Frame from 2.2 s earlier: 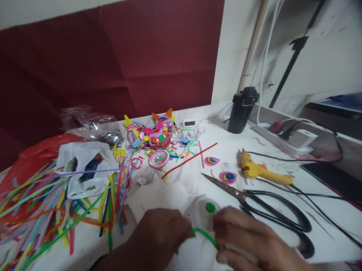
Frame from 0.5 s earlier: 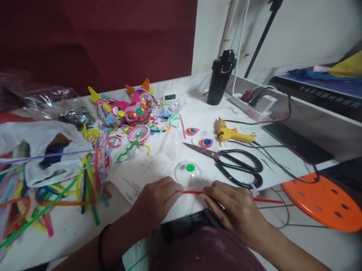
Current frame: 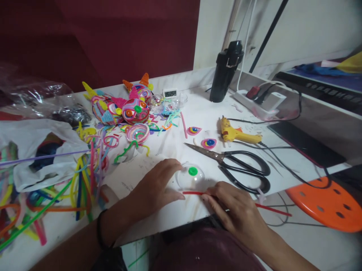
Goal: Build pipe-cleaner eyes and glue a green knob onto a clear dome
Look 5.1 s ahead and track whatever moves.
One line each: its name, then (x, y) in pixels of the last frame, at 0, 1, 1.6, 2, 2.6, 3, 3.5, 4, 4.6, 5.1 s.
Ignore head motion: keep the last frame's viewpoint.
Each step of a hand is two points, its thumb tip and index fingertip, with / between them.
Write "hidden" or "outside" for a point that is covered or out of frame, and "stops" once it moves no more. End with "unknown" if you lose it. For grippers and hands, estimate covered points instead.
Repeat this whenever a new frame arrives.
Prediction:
long red pipe cleaner: (233, 199) (159, 120) (167, 117) stops
pink pipe-cleaner eye with blue bead: (194, 130) hidden (190, 131) (188, 130) (181, 150) (181, 151) (178, 149) (178, 149) (177, 151) (176, 154)
left hand: (182, 193)/(185, 170) (136, 135)/(140, 137) (150, 151)/(156, 151) (161, 145)/(162, 145) (176, 148)/(171, 149) (177, 147)/(171, 146) (174, 150)/(169, 146) (173, 151)/(168, 149) (174, 148)/(168, 147) (174, 147)/(172, 154)
right hand: (208, 198)/(205, 199) (168, 123)/(163, 125) (190, 129)/(190, 126) (186, 132)/(194, 128) (179, 139)/(183, 145) (175, 142)/(184, 148) (172, 140)/(181, 146) (171, 141)/(182, 147) (173, 150)/(179, 154) (175, 153)/(176, 157)

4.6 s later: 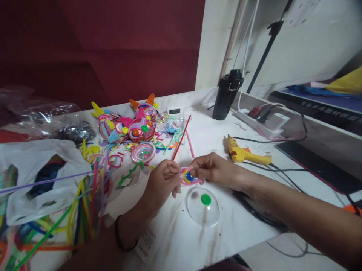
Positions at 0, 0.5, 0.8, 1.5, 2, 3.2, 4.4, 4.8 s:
pink pipe-cleaner eye with blue bead: (189, 176) (188, 179) (187, 179) (190, 176) (186, 172) (195, 170) stops
yellow hot glue gun: (243, 154) (243, 154) (243, 154) (243, 154) (243, 154) (243, 154) (237, 150) (260, 143)
left hand: (186, 173)/(179, 170) (186, 171)/(183, 178) (184, 170)/(183, 177) (189, 179)/(186, 170) (188, 175)/(180, 163) (194, 170)/(190, 159) (189, 169)/(194, 169) (187, 170)/(193, 169)
right hand: (187, 176)/(192, 179) (187, 178)/(188, 182) (186, 178)/(189, 181) (186, 176)/(192, 180) (245, 172)/(238, 172) (256, 191)/(246, 185) (246, 154)/(239, 147) (260, 151)/(256, 139)

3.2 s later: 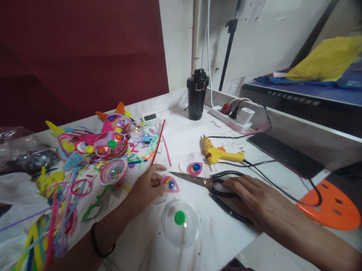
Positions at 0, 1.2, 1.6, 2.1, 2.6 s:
yellow hot glue gun: (219, 154) (213, 153) (229, 146) hidden hidden
left hand: (169, 186)/(166, 172) (164, 184)/(171, 183) stops
right hand: (232, 196)/(223, 190) (221, 155)/(215, 149) (228, 155)/(226, 141) unknown

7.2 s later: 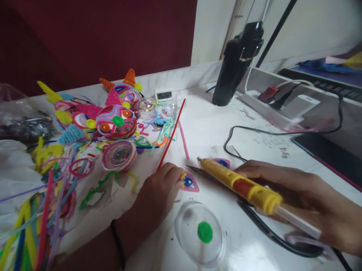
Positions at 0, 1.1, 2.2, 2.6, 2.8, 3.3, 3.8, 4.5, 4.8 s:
yellow hot glue gun: hidden (232, 163) (239, 163) stops
left hand: (179, 178)/(184, 178) (182, 181)/(189, 180) (180, 181)/(187, 182) (180, 181)/(187, 181) (180, 181)/(187, 183) (181, 182)/(187, 183) (181, 181)/(187, 185) stops

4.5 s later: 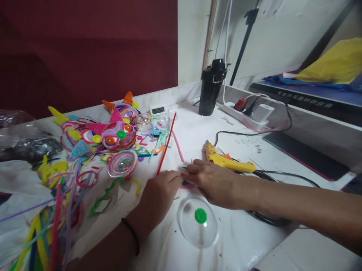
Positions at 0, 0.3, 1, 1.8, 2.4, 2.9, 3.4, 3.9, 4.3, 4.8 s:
left hand: (177, 180)/(184, 183) (177, 179)/(182, 184) (177, 179)/(180, 186) (177, 181)/(180, 185) (177, 182)/(180, 185) (178, 182)/(179, 189) (179, 180)/(181, 183) stops
right hand: (197, 185)/(185, 185) (197, 186)/(185, 185) (198, 185)/(186, 185) (196, 182)/(185, 182) (198, 180)/(188, 182) (196, 180)/(188, 183) (196, 180)/(195, 186) (201, 177)/(196, 181) (193, 179)/(189, 178) (196, 179)/(193, 181)

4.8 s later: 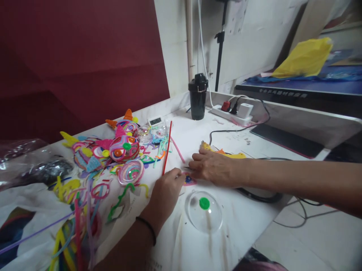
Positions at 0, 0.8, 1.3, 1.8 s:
right hand: (197, 175)/(195, 177) (198, 180)/(203, 182) (199, 182)/(203, 183) (198, 183)/(202, 183)

